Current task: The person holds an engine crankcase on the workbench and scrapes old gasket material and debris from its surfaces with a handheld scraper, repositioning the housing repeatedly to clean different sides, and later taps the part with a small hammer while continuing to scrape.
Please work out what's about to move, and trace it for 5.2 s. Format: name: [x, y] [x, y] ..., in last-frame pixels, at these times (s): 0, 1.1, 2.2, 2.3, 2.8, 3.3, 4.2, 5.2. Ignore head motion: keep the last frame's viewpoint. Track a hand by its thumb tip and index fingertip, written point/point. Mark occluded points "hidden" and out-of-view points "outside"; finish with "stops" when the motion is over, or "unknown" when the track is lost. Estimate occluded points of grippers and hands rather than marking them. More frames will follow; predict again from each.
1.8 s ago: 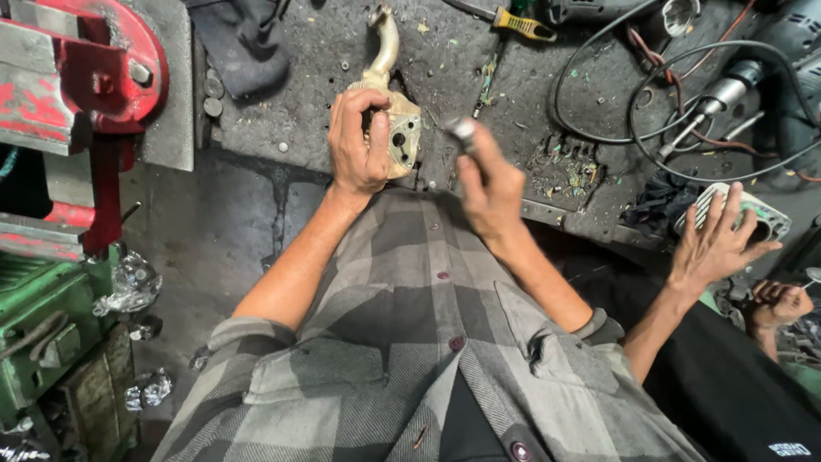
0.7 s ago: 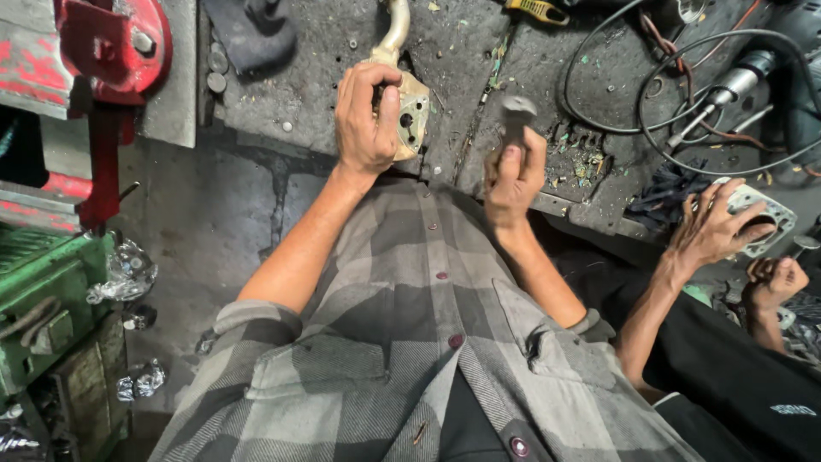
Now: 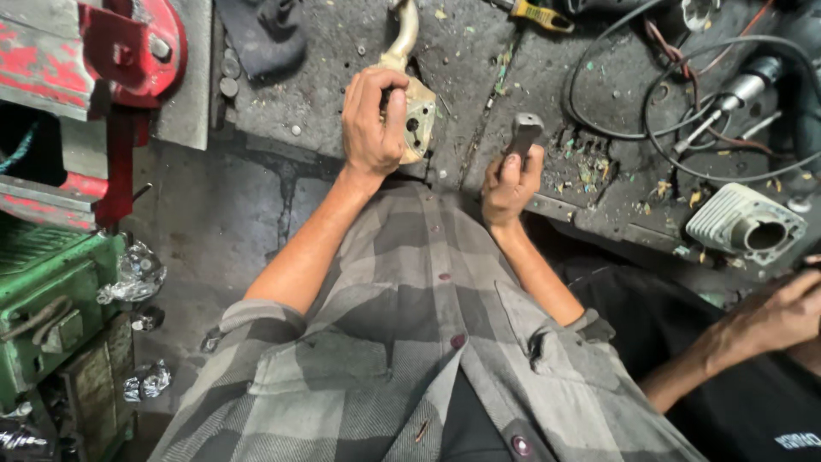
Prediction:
flat steel bar used as hammer: [523, 139] [451, 143] [449, 153] [489, 141] [441, 152] [468, 153] [484, 144] [465, 134]
right hand: [513, 153]/[507, 153] [451, 163]/[458, 153] [455, 164]/[460, 163] [485, 150]/[484, 152] [454, 164]/[459, 160] [468, 166]/[466, 161] [482, 150]/[480, 152] [466, 153]/[468, 145]

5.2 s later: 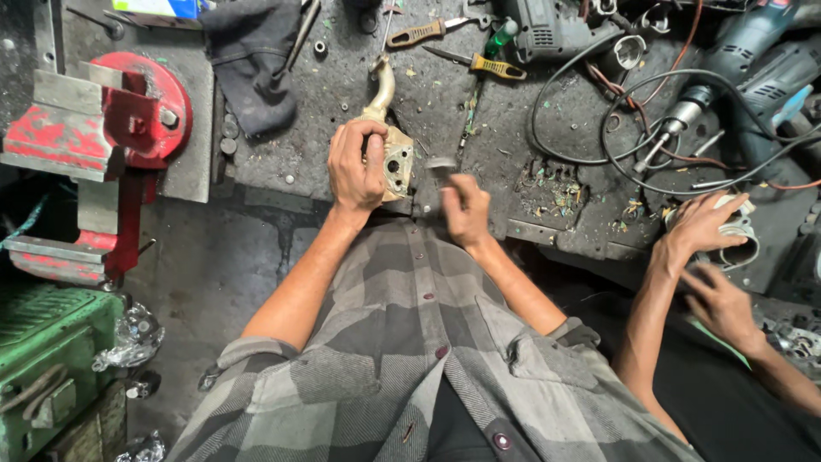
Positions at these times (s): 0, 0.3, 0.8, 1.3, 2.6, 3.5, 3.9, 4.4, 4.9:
flat steel bar used as hammer: [444, 173] [452, 170] [428, 182] [428, 166] [423, 166] [446, 169] [422, 176] [429, 170] [408, 184]
right hand: [446, 190]/[447, 182] [450, 180]/[449, 179] [435, 187]/[439, 184] [438, 185]/[440, 180] [433, 184]/[433, 179] [448, 178]/[446, 172] [432, 186]/[432, 181] [439, 184]/[439, 179] [426, 193]/[430, 188]

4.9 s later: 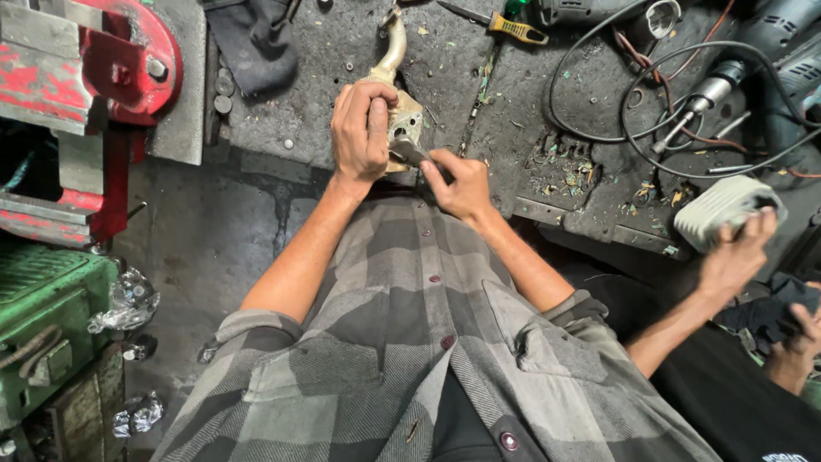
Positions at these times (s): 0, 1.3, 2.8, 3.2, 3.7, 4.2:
flat steel bar used as hammer: [413, 155] [436, 144] [483, 124] [471, 131] [419, 148] [467, 130]
right hand: [431, 166]/[436, 161] [445, 159]/[444, 155] [476, 142]/[474, 143] [460, 142]/[462, 141] [426, 159]/[433, 152] [462, 140]/[464, 141]

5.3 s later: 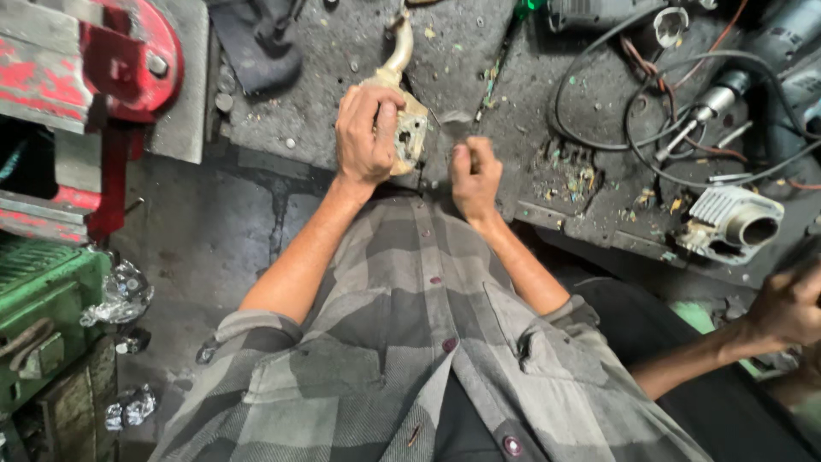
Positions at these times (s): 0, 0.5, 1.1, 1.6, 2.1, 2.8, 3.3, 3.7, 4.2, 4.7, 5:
flat steel bar used as hammer: [458, 132] [429, 132] [469, 123] [427, 137] [455, 110] [508, 32] stops
brown-handled scraper: hidden hidden hidden hidden outside outside outside [514, 101] [512, 132] [428, 165] [431, 160]
right hand: [458, 144]/[460, 146] [437, 149]/[440, 146] [464, 135]/[461, 141] [433, 153]/[439, 155] [454, 121]/[459, 118] outside outside [509, 121]/[520, 90] [505, 127]/[523, 123] [425, 169]/[431, 162] [419, 161]/[426, 152]

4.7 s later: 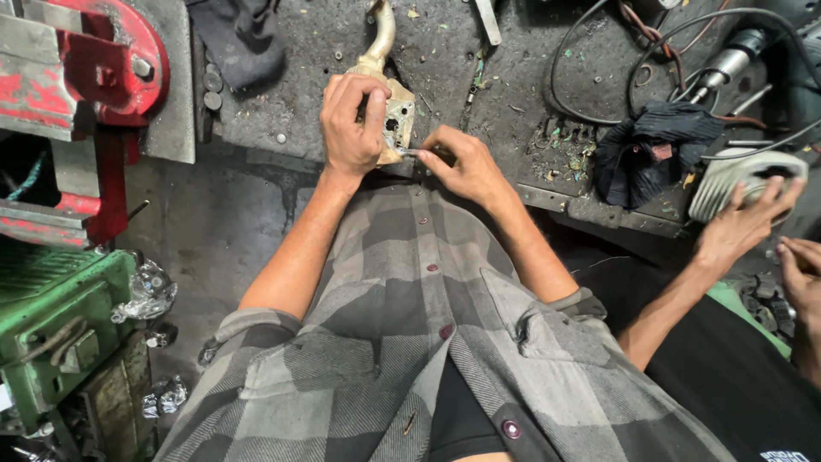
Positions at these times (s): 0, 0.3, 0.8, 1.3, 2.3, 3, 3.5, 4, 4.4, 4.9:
brown-handled scraper: [421, 153] [423, 147] [417, 139] [459, 82] [423, 118] [414, 138] [412, 143] [407, 130] stops
right hand: [420, 157]/[426, 149] [413, 149]/[419, 139] [412, 143]/[419, 133] [463, 76]/[461, 74] [421, 119]/[428, 112] [406, 145]/[409, 134] [410, 140]/[414, 132] [400, 133]/[410, 129] [404, 128]/[416, 129] [404, 125]/[419, 127]

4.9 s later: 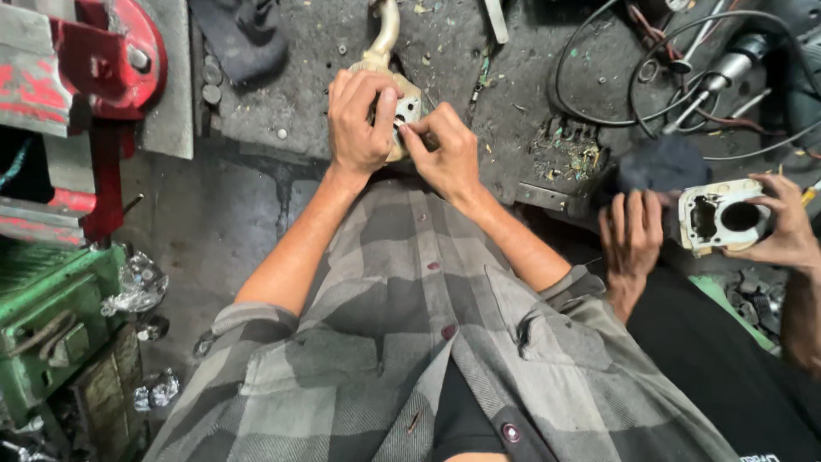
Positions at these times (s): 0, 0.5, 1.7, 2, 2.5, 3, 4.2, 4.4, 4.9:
brown-handled scraper: [410, 128] [418, 123] [431, 128] [430, 136] [429, 129] [427, 116] [418, 140] [418, 144] [422, 119]
right hand: [407, 122]/[422, 124] [422, 127]/[430, 119] [431, 128]/[440, 118] [426, 139]/[430, 130] [428, 130]/[433, 120] [431, 116]/[439, 108] [416, 143]/[420, 132] [415, 150]/[418, 137] [419, 121]/[425, 114]

